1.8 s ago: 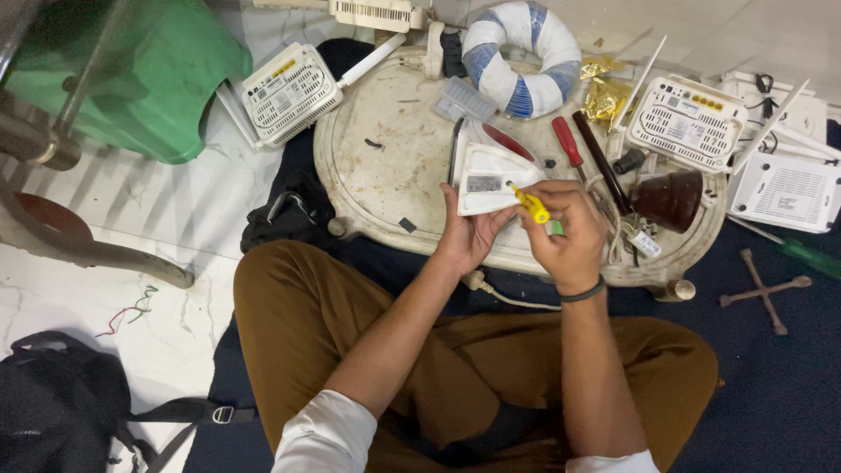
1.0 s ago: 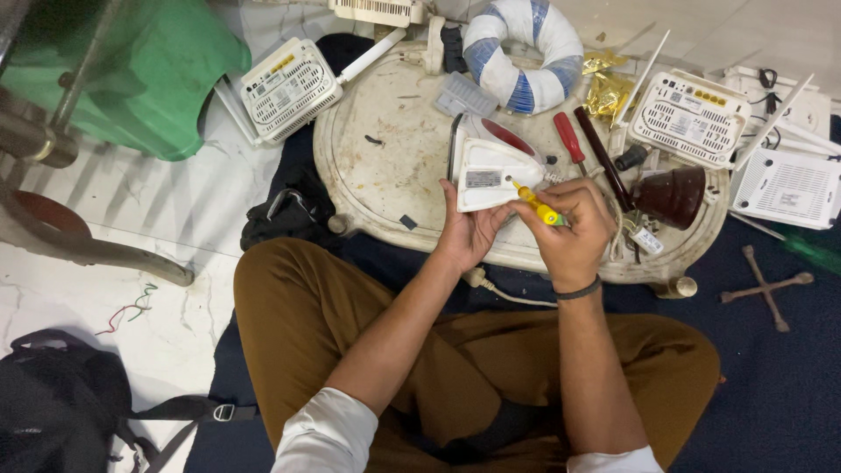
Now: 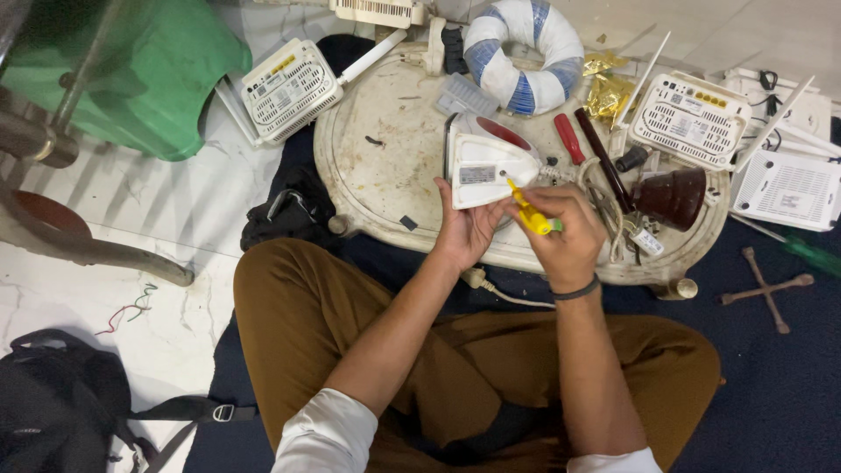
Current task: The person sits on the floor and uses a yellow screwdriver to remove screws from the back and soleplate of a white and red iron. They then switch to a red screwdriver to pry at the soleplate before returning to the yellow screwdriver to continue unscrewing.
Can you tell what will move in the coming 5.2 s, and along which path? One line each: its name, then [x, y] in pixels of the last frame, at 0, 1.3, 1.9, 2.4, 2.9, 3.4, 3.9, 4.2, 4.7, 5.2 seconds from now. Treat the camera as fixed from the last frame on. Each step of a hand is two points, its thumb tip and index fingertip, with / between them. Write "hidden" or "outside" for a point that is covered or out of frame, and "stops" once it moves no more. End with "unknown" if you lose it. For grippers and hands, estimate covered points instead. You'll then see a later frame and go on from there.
yellow screwdriver: [527, 210] [539, 207] [537, 201] [548, 198] [541, 197] [539, 198] [541, 200] [531, 207] [533, 206] [527, 210]
right hand: [508, 207]/[533, 198] [522, 206]/[535, 190] [514, 196]/[546, 186] [533, 203]/[532, 183] [525, 197]/[548, 191] [519, 193]/[534, 178] [524, 200]/[539, 183] [509, 201]/[535, 193] [509, 204]/[534, 190] [524, 208]/[522, 185]

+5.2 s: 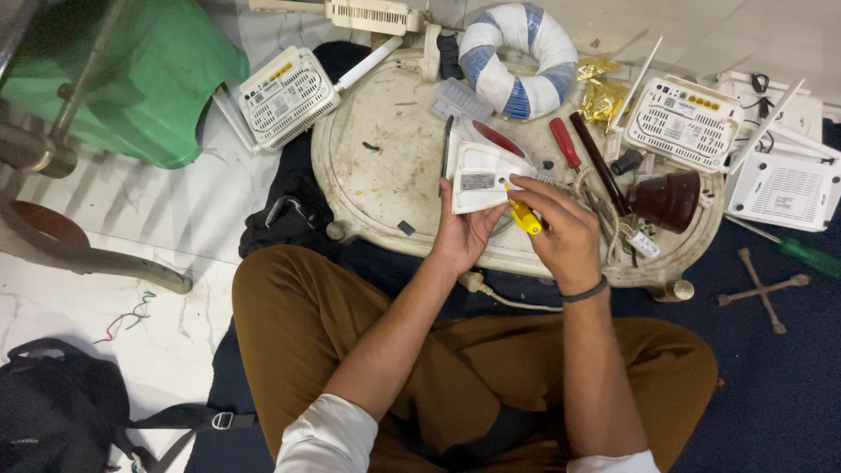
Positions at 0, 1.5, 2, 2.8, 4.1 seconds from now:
yellow screwdriver: [522, 214] [529, 213] [526, 214] [540, 120] [529, 140]
right hand: [519, 212]/[516, 190] [509, 205]/[534, 205] [510, 210]/[510, 185] [525, 196]/[539, 206] [529, 142]/[526, 129]

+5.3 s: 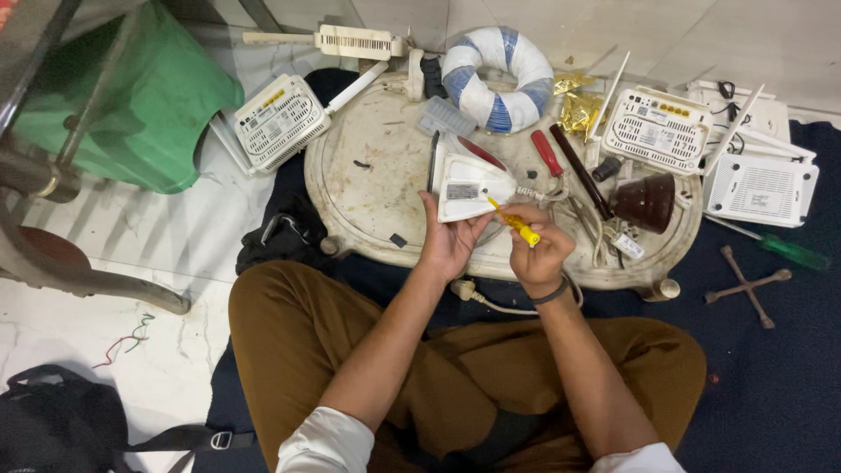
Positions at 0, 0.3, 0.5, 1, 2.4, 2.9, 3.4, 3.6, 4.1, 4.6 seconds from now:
yellow screwdriver: [515, 225] [516, 229] [516, 229] [513, 229] [508, 231] [509, 226] [500, 229] [496, 232] [520, 220] [504, 233]
right hand: [516, 226]/[538, 227] [514, 230]/[536, 231] [517, 231]/[536, 233] [513, 231]/[531, 233] [488, 229]/[500, 213] [490, 224]/[507, 211] [491, 226]/[498, 204] [504, 225]/[492, 204] [496, 215]/[514, 210] [493, 223]/[489, 201]

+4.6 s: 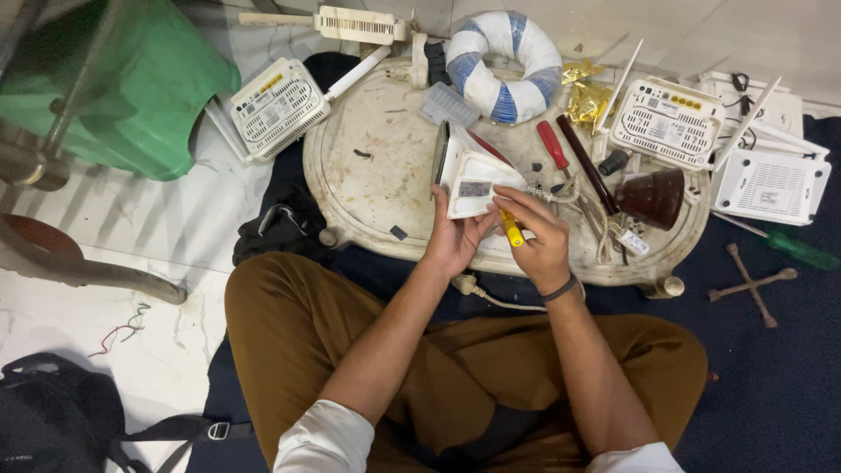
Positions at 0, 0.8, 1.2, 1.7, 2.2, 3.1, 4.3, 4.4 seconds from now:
yellow screwdriver: [511, 227] [529, 221] [521, 224] [518, 219] [500, 230] [523, 219] [534, 218] [537, 217]
left hand: [431, 184]/[480, 178] [431, 186]/[480, 178] [431, 185]/[480, 176] [434, 184]/[478, 177] [433, 186]/[478, 180] [446, 186]/[482, 182] stops
right hand: [500, 216]/[496, 193] [502, 211]/[514, 199] [504, 216]/[506, 196] [499, 212]/[513, 196] [509, 223]/[496, 202] [503, 209]/[523, 207] [515, 208]/[524, 196] [516, 208]/[524, 196]

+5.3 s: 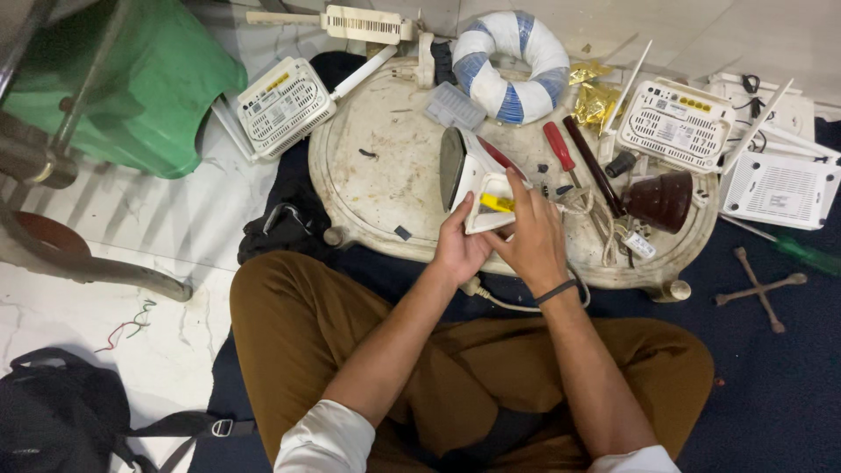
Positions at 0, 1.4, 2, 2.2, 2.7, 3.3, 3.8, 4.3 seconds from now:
yellow screwdriver: [498, 204] [486, 231] [551, 247] [550, 247] [550, 230] [545, 205] [532, 183] [534, 197]
left hand: [467, 194]/[497, 189] [440, 199]/[479, 189] [418, 186]/[463, 173] [413, 188]/[465, 173] [446, 187]/[485, 186] [476, 195]/[492, 198] [494, 205]/[488, 191] [500, 210]/[480, 181]
right hand: [482, 237]/[512, 169] [470, 242]/[500, 182] [531, 249]/[517, 217] [522, 238]/[523, 215] [524, 212]/[527, 201] [531, 202]/[536, 197] [525, 197]/[523, 189] [524, 205]/[530, 201]

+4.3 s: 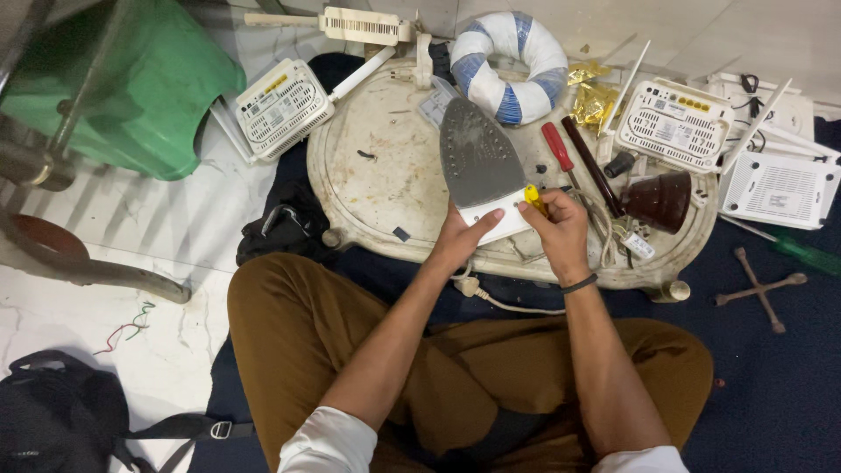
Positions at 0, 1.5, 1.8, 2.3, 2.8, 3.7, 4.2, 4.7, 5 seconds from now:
white and red iron: [484, 168] [503, 160] [514, 165] [482, 189] [486, 182] [478, 189] [477, 190] [474, 188] [471, 188]
yellow screwdriver: [534, 198] [554, 184] [564, 187] [569, 209] [587, 225] [533, 214] [533, 227] hidden hidden
left hand: [500, 211]/[480, 182] [511, 228]/[477, 168] [509, 245]/[475, 172] [480, 214]/[465, 177] [484, 204]/[470, 178] [468, 198]/[465, 190] [474, 207]/[471, 190] [468, 203]/[467, 187] [462, 200]/[467, 189]
right hand: [524, 206]/[530, 202] [550, 195]/[541, 182] [539, 206]/[539, 184] [548, 202]/[549, 192] [570, 205]/[572, 195] [528, 219]/[530, 191] [522, 220]/[520, 201] [523, 215]/[520, 196] [530, 203]/[530, 182]

